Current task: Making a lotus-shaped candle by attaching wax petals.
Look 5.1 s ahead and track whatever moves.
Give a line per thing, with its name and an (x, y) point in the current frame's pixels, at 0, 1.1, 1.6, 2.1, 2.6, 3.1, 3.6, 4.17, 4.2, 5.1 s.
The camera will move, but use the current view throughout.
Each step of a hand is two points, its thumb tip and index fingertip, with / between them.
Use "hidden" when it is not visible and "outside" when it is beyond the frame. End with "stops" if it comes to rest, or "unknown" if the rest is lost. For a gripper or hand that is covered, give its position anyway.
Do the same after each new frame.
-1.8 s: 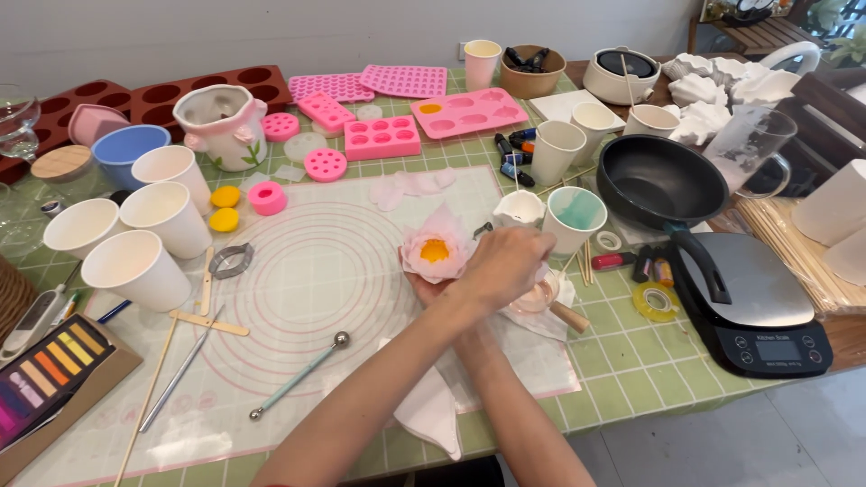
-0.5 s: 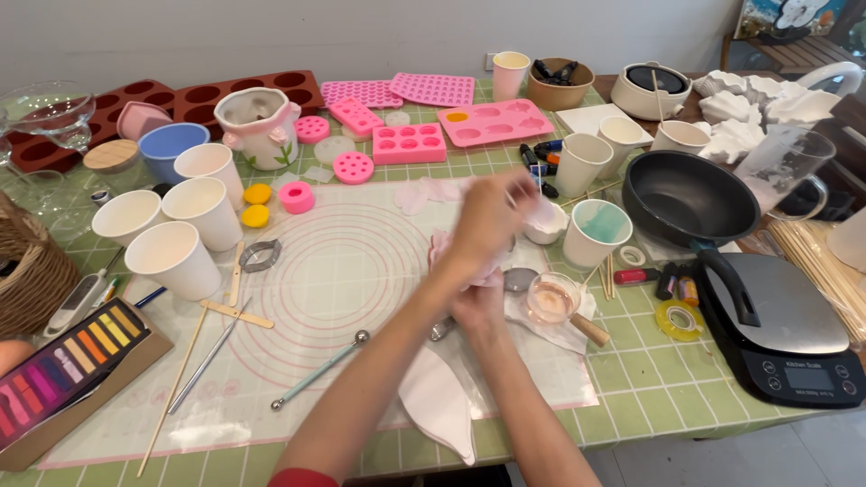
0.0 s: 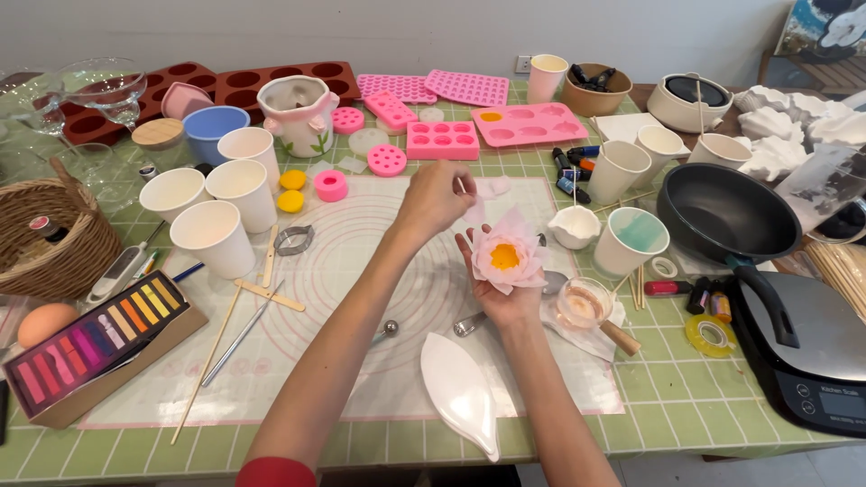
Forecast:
pale pink wax petal: (474, 212) (481, 226) (481, 229) (481, 229) (481, 228) (484, 221) hidden hidden hidden hidden
left hand: (471, 200)/(469, 193) (478, 220)/(480, 216) (483, 221)/(478, 215) (484, 214)/(480, 216) (486, 212)/(478, 216) (477, 202)/(479, 209) (462, 204)/(475, 206) (472, 208)/(479, 195) (474, 206)/(479, 192) (479, 207)/(486, 208)
right hand: (525, 243)/(488, 230) (522, 241)/(495, 231) (526, 241)/(495, 229) (528, 242)/(495, 228) (526, 243)/(490, 229) (530, 246)/(497, 232) (534, 245)/(507, 229) (533, 244)/(509, 230) (532, 244)/(508, 229) (529, 244)/(498, 229)

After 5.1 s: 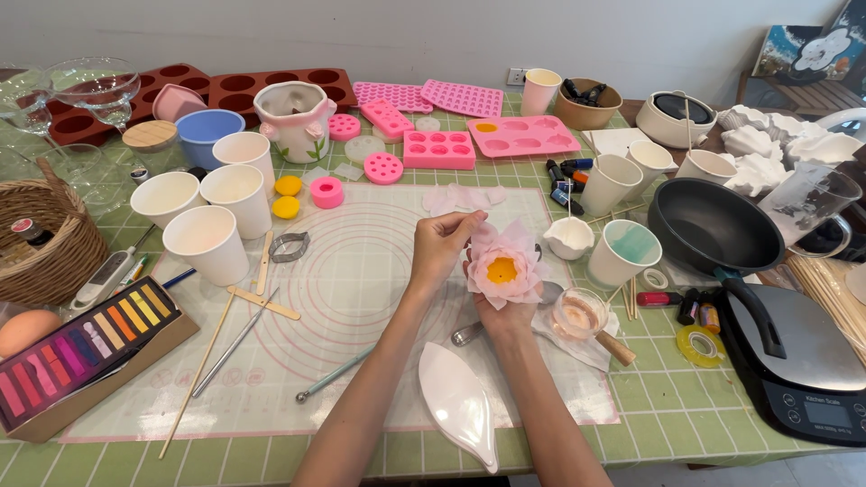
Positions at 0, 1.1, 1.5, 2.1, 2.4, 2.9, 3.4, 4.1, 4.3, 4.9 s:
pink wax lotus with yellow center: (502, 269) (519, 284) (504, 268) (513, 262) (513, 263) (478, 275) (476, 275) (509, 260) (507, 262) (495, 266)
left hand: (479, 218)/(485, 219) (481, 254)/(488, 254) (463, 239)/(475, 246) (496, 302)/(489, 236) (500, 309)/(488, 235) (451, 239)/(447, 227) (446, 234)/(444, 230) (480, 294)/(479, 232) (506, 316)/(486, 238) (488, 301)/(482, 243)
right hand: (527, 256)/(496, 239) (527, 264)/(511, 251) (519, 259)/(502, 244) (534, 257)/(515, 239) (533, 259)/(513, 243) (499, 254)/(472, 250) (500, 252)/(470, 249) (529, 258)/(507, 240) (528, 261)/(507, 244) (514, 257)/(489, 241)

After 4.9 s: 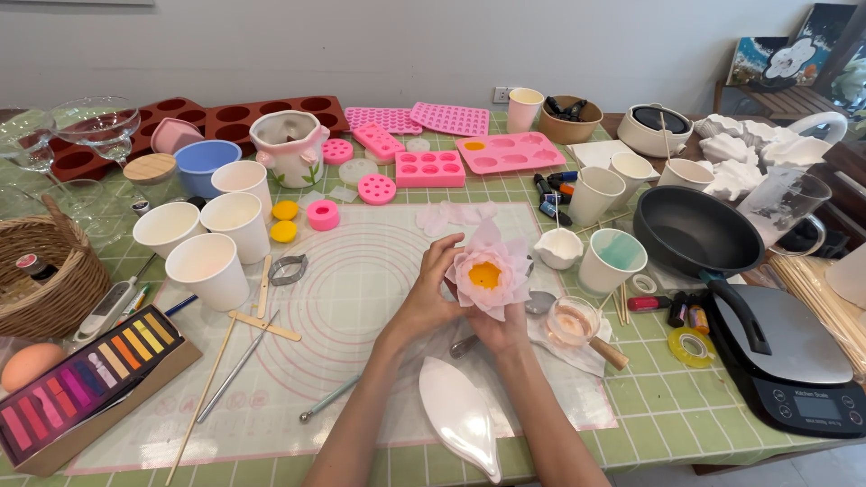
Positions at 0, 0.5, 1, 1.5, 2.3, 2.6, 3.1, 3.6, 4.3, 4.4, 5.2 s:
pink wax lotus with yellow center: (486, 273) (481, 280) (487, 273) (467, 287) (465, 287) (466, 287) (480, 278) (493, 272) (487, 266) (485, 265) (477, 267)
pale pink wax petal: (433, 223) (433, 223) (433, 223) (433, 223) (433, 223) (433, 223) (433, 215) (432, 208) (465, 188) (510, 197) hidden
left hand: (480, 307)/(472, 252) (466, 314)/(471, 258) (476, 310)/(468, 253) (441, 248)/(443, 234) (443, 250)/(447, 246) (443, 250)/(447, 246) (432, 231)/(434, 225) (431, 213)/(421, 205) (457, 186)/(454, 156) (504, 199)/(510, 161) (562, 298)/(566, 293)
right hand: (504, 264)/(480, 250) (502, 266)/(474, 255) (506, 267)/(480, 252) (488, 271)/(461, 266) (485, 268)/(463, 261) (484, 267)/(461, 262) (499, 264)/(472, 258) (517, 263)/(487, 251) (503, 260)/(482, 247) (503, 259)/(483, 245) (501, 268)/(478, 255)

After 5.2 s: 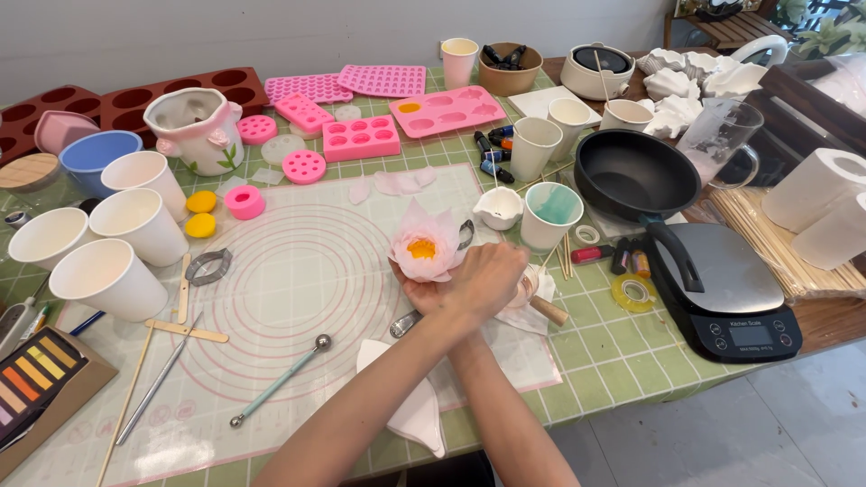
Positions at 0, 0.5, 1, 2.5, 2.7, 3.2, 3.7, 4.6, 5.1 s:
pale pink wax petal: hidden hidden (516, 237) (408, 222) stops
left hand: (507, 271)/(510, 265) (514, 268)/(509, 263) (513, 231)/(513, 225) (396, 210)/(400, 209) (403, 214)/(403, 210) (407, 209)/(406, 211) (405, 208)/(404, 210) (406, 209)/(402, 212) (400, 204)/(405, 208)

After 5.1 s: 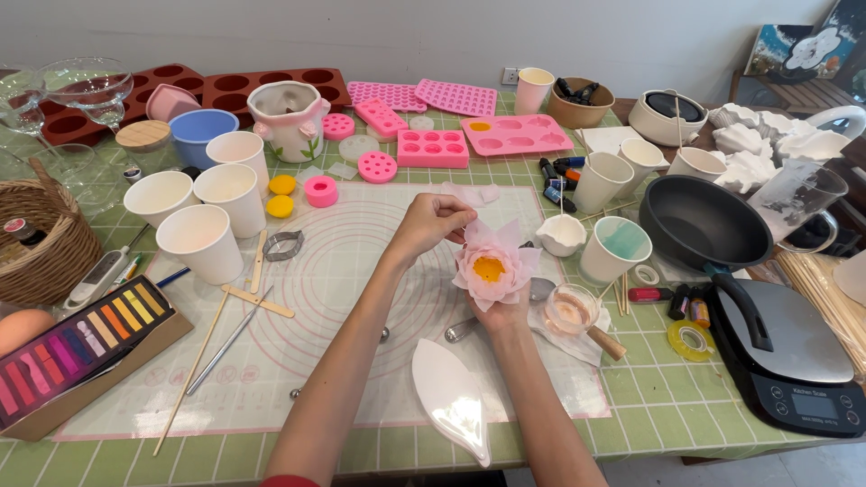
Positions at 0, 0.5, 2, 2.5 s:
left hand: (471, 213)/(472, 217) (465, 203)/(471, 205) (464, 222)/(466, 222) (469, 233)/(469, 227)

